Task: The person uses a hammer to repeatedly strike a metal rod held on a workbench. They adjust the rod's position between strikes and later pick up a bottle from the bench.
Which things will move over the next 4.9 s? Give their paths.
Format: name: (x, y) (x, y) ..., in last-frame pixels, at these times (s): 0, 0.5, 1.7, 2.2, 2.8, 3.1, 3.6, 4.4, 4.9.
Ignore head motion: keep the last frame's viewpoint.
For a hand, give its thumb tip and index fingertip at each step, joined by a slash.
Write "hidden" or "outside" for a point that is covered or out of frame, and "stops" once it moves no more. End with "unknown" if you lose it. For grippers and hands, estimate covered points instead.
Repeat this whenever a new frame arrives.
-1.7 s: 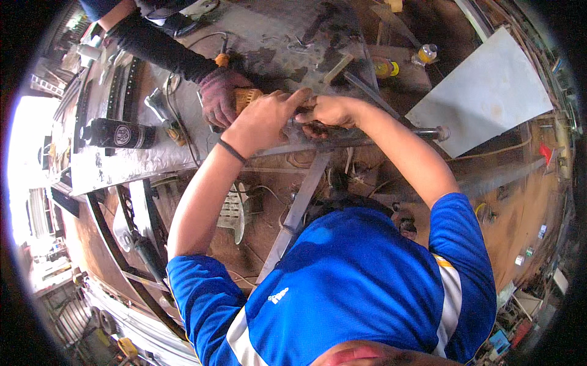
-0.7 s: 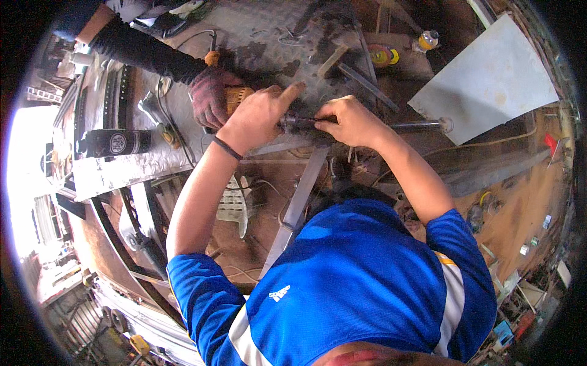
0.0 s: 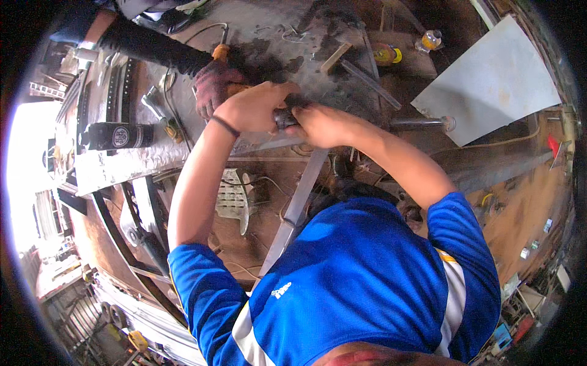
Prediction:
orange electric drill: (239, 91) (239, 96) (241, 95) (243, 94) (240, 94) (239, 97) (242, 93) (243, 93) (257, 102)
steel drill bit: hidden hidden hidden hidden (331, 118) hidden hidden (317, 109) (330, 107)
left hand: (279, 121)/(298, 87) (285, 120)/(299, 91) (276, 121)/(279, 93) (276, 119)/(285, 90) (273, 118)/(280, 98) (282, 117)/(278, 108) (286, 121)/(277, 107) (287, 121)/(285, 94) (241, 136)/(230, 126)
right hand: (290, 130)/(300, 117) (291, 127)/(298, 113) (296, 127)/(300, 121) (290, 117)/(300, 124) (288, 135)/(295, 136) (294, 133)/(302, 131) (301, 129)/(307, 127) (318, 111)/(324, 111) (344, 83)/(347, 71)

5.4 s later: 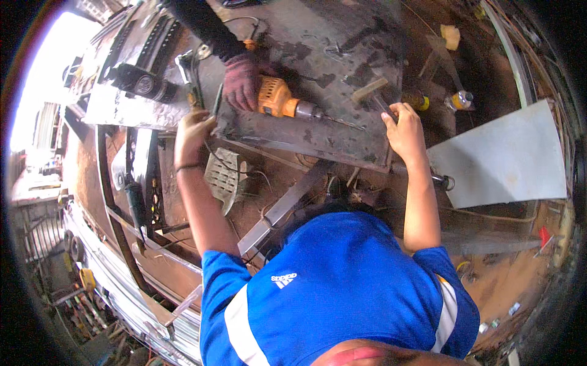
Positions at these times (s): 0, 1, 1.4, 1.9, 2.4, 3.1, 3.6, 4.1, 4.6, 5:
metal hammer: (381, 102) (398, 127) (394, 129) (394, 126) (409, 82) (374, 73) (469, 88) (403, 86) (439, 81) (506, 87)
steel punch rod: (217, 103) (315, 72) (314, 77) (323, 75) (327, 74) (334, 87) (308, 68) (313, 74) (326, 88) (317, 79)
left hand: (214, 117)/(215, 112) (309, 50)/(319, 49) (306, 49)/(316, 51) (315, 54)/(326, 59) (343, 95)/(319, 89) (343, 101)/(322, 98) (338, 79)/(311, 84) (338, 82)/(312, 89) (345, 106)/(322, 100) (333, 91)/(315, 91)
right hand: (386, 115)/(393, 110) (402, 138)/(387, 139) (399, 139)/(384, 140) (396, 136)/(382, 137) (403, 100)/(402, 116) (385, 76)/(398, 76) (461, 93)/(447, 91) (397, 105)/(403, 116) (405, 99)/(415, 113) (479, 95)/(462, 99)

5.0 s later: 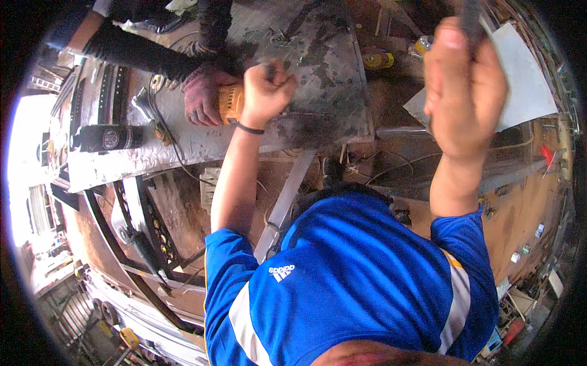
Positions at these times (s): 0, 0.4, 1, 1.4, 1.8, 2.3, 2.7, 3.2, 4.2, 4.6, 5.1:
metal hammer: (471, 18) (413, 57) (371, 59) (377, 64) (434, 63) (477, 76) (421, 74) (400, 83) (426, 90) (337, 96) (421, 88)
steel punch rod: (270, 73) (267, 66) (277, 65) (288, 69) (293, 75) (269, 61) (266, 65) (283, 73) (298, 90) (297, 92) (265, 63)
left hand: (291, 79)/(273, 85) (297, 78)/(273, 83) (303, 85)/(276, 82) (305, 87)/(284, 85) (305, 90)/(289, 90) (291, 77)/(270, 77) (292, 81)/(267, 83) (303, 89)/(278, 90) (304, 97)/(291, 99) (305, 95)/(289, 98) (301, 76)/(268, 81)
right hand: (443, 35)/(426, 45) (398, 78)/(390, 79) (359, 76)/(376, 89) (362, 80)/(375, 93) (393, 83)/(394, 97) (451, 75)/(439, 85) (400, 93)/(395, 99) (380, 106)/(389, 117) (381, 113)/(382, 117) (342, 112)/(356, 118) (401, 107)/(397, 110)

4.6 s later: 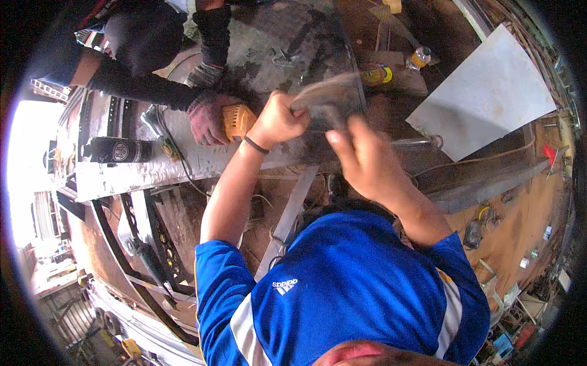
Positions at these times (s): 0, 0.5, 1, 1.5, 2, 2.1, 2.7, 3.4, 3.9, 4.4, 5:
metal hammer: (332, 112) (411, 98) (370, 117) (326, 117) (313, 117) (325, 98) (410, 94) (374, 99) (379, 97) (444, 99) (398, 112)
steel punch rod: (297, 110) (265, 83) (266, 105) (290, 107) (291, 109) (289, 108) (264, 79) (288, 96) (302, 105) (256, 80) (265, 84)
left hand: (305, 112)/(290, 115) (300, 94)/(269, 100) (296, 107)/(271, 118) (304, 108)/(290, 117) (301, 106)/(287, 112) (302, 109)/(287, 115) (298, 88)/(268, 96) (307, 105)/(286, 109) (307, 114)/(298, 115) (291, 87)/(267, 96) (296, 95)/(269, 102)
right hand: (336, 126)/(351, 132) (391, 118)/(389, 122) (360, 141)/(372, 147) (334, 141)/(349, 147) (322, 132)/(335, 126) (326, 126)/(339, 115) (391, 111)/(396, 119) (364, 121)/(373, 125) (376, 120)/(379, 129) (415, 115)/(412, 115) (381, 132)/(381, 132)

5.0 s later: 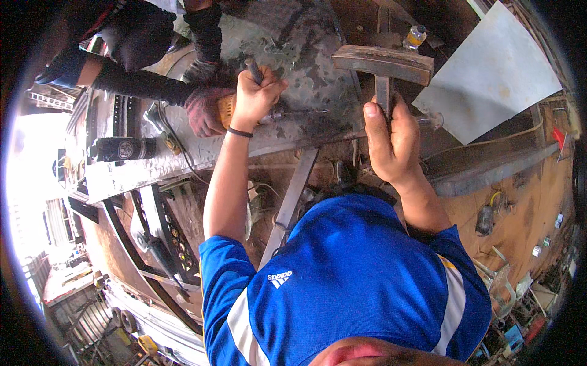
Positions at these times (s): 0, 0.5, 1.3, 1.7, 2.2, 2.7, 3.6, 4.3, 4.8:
metal hammer: (383, 86) (361, 88) (323, 101) (369, 82) (324, 90) (389, 91) (446, 146) (331, 107) (412, 84)
steel punch rod: (255, 72) (290, 89) (291, 96) (292, 93) (280, 89) (231, 90) (304, 97) (292, 94) (261, 87)
left hand: (286, 81)/(260, 89) (300, 103)/(281, 102) (297, 101)/(287, 101) (297, 98)/(285, 100) (290, 95)/(279, 98) (255, 75)/(243, 98) (306, 102)/(303, 101) (295, 105)/(293, 101) (278, 87)/(266, 95)
right hand: (366, 107)/(368, 107) (350, 110)/(358, 112) (342, 114)/(349, 120) (356, 104)/(361, 117) (330, 110)/(341, 117) (376, 110)/(375, 117) (377, 140)/(375, 140) (343, 124)/(354, 133) (382, 101)/(381, 102)

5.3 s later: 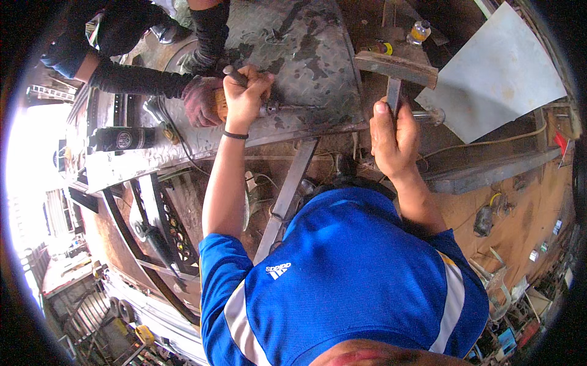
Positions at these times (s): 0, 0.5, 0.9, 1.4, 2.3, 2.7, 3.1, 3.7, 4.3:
metal hammer: (393, 90) (350, 108) (317, 106) (378, 120) (341, 85) (352, 89) (359, 91) (355, 97) (325, 88)
steel punch rod: (239, 79) (282, 100) (284, 93) (283, 86) (263, 101) (241, 59) (262, 57) (272, 68) (287, 89)
left hand: (270, 75)/(249, 89) (292, 93)/(283, 99) (292, 89)/(282, 93) (291, 89)/(286, 88) (262, 122)/(258, 106) (264, 58)/(261, 73) (275, 53)/(271, 70) (290, 69)/(277, 85) (292, 99)/(286, 100)
right hand: (376, 106)/(375, 111) (337, 122)/(343, 125) (319, 130)/(334, 134) (316, 123)/(331, 123) (342, 99)/(353, 95) (348, 102)/(361, 96) (357, 106)/(366, 111) (353, 112)/(363, 118) (332, 101)/(346, 117)

